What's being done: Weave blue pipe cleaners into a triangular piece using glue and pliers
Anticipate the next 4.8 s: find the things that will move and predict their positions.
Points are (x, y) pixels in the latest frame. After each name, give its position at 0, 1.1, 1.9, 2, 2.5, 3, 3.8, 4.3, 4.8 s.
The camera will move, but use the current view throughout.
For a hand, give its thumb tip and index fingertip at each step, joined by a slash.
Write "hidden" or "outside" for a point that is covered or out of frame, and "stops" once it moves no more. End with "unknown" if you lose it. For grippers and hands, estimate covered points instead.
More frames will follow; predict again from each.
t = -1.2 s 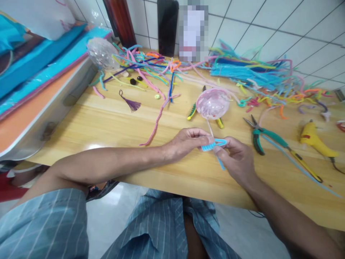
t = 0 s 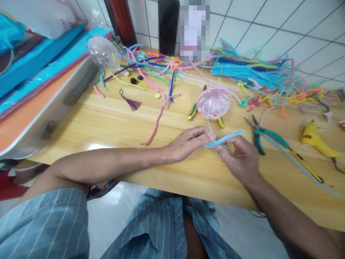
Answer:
woven blue pipe cleaner piece: (215, 143) (213, 148) (208, 139) (207, 139) (207, 139) (208, 137) (213, 139) (216, 142) (217, 146)
left hand: (218, 138)/(213, 143) (217, 150)/(212, 151) (213, 136)/(209, 137) (212, 135)/(210, 137) (214, 136)/(209, 137) (216, 132)/(210, 135) (220, 142)/(214, 143) (222, 143)/(218, 143) (221, 141)/(215, 145)
right hand: (217, 144)/(218, 146) (218, 143)/(217, 140) (213, 149)/(207, 150) (212, 149)/(206, 150) (211, 148)/(206, 146) (223, 143)/(226, 139) (213, 145)/(218, 152) (215, 146)/(215, 151) (217, 147)/(215, 149)

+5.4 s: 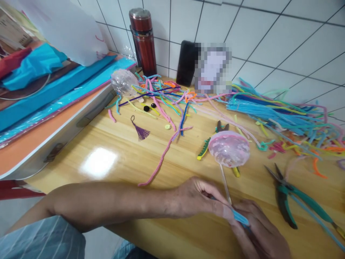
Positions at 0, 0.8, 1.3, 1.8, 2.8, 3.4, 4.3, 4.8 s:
woven blue pipe cleaner piece: (237, 216) (223, 210) (226, 205) (225, 205) (224, 209) (222, 206) (216, 194) (220, 202)
left hand: (244, 219)/(230, 212) (237, 204)/(222, 205) (241, 238)/(231, 212) (234, 220)/(223, 217) (232, 214)/(222, 209) (226, 212)/(221, 209) (224, 201)/(220, 198) (225, 197)/(222, 196)

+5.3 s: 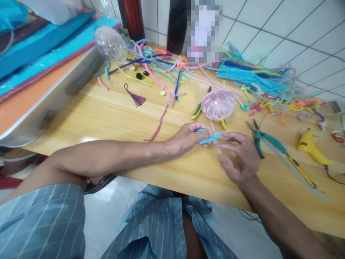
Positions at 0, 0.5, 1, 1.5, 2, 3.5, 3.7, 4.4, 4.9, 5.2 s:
woven blue pipe cleaner piece: (210, 137) (213, 138) (213, 138) (212, 142) (213, 143) (213, 141) (213, 141) (214, 141) (212, 144) (208, 139)
left hand: (218, 133)/(212, 135) (223, 142)/(217, 140) (221, 142)/(215, 139) (218, 135)/(213, 139) (221, 138)/(213, 140) (221, 147)/(213, 146) (217, 147)/(214, 146) (222, 147)/(217, 146) (217, 148)/(213, 149) (215, 144)/(211, 145)
right hand: (218, 150)/(217, 146) (216, 143)/(218, 148) (217, 143)/(219, 148) (215, 144)/(216, 146) (214, 145)/(215, 147) (218, 143)/(219, 142) (220, 143)/(220, 140) (219, 144)/(218, 140) (220, 143)/(218, 138) (218, 145)/(216, 143)

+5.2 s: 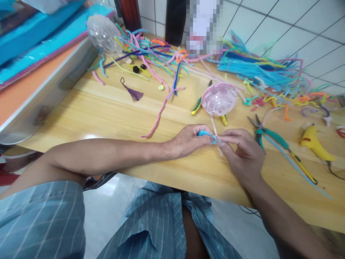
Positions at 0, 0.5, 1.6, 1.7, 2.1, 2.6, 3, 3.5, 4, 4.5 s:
woven blue pipe cleaner piece: (208, 135) (209, 138) (211, 137) (212, 137) (212, 140) (211, 142) (209, 145) (210, 137) (208, 135) (206, 134)
left hand: (215, 140)/(211, 141) (216, 131)/(214, 135) (220, 130)/(213, 135) (221, 131)/(214, 136) (219, 133)/(215, 137) (226, 135)/(215, 138) (220, 137)/(215, 137) (227, 146)/(217, 142) (222, 143)/(215, 141) (219, 142)/(213, 141)
right hand: (218, 141)/(216, 139) (217, 142)/(216, 138) (213, 141)/(226, 132) (213, 141)/(226, 132) (213, 141)/(216, 143) (214, 143)/(216, 144) (216, 145)/(218, 141) (217, 143)/(219, 138) (218, 142)/(216, 139) (217, 143)/(214, 138)

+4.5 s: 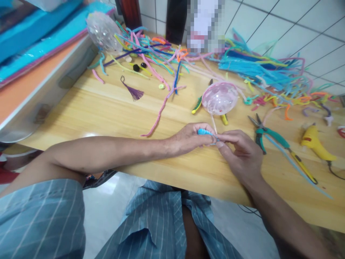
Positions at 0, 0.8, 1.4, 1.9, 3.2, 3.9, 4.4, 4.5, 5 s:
woven blue pipe cleaner piece: (206, 133) (206, 136) (208, 135) (211, 136) (211, 137) (212, 144) (210, 134) (209, 131) (206, 126)
green-handled needle-nose pliers: (264, 133) (264, 133) (264, 133) (264, 133) (265, 134) (299, 131) (344, 126) (304, 131) (239, 150)
left hand: (219, 141)/(214, 140) (221, 143)/(214, 142) (223, 144)/(216, 139) (223, 140)/(217, 139) (221, 144)/(214, 140) (218, 150)/(218, 148) (219, 139)/(218, 137) (219, 136)/(216, 134) (219, 131)/(212, 130)
right hand: (217, 142)/(214, 138) (217, 146)/(213, 142) (219, 142)/(220, 138) (216, 141)/(220, 138) (263, 144)/(276, 133) unknown

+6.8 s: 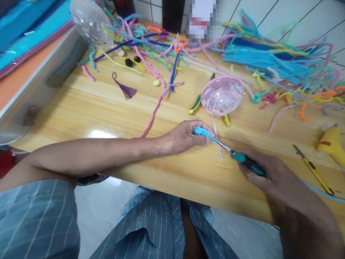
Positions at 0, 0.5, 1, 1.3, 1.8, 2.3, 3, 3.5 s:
green-handled needle-nose pliers: (239, 157) (238, 155) (238, 155) (239, 151) (242, 158) (243, 164) (263, 133) (266, 135)
left hand: (218, 145)/(212, 138) (214, 141)/(212, 137) (212, 141)/(212, 137) (214, 140)/(213, 135) (215, 142)/(211, 138) (215, 138)/(211, 134) (217, 141)/(210, 134) (223, 148)/(215, 141)
right hand: (237, 163)/(233, 161) (242, 162)/(236, 153) (242, 159)/(237, 153) (240, 158)/(235, 145) (242, 164)/(233, 153) (244, 171)/(236, 160) (253, 136)/(256, 130) (224, 140)/(222, 143)

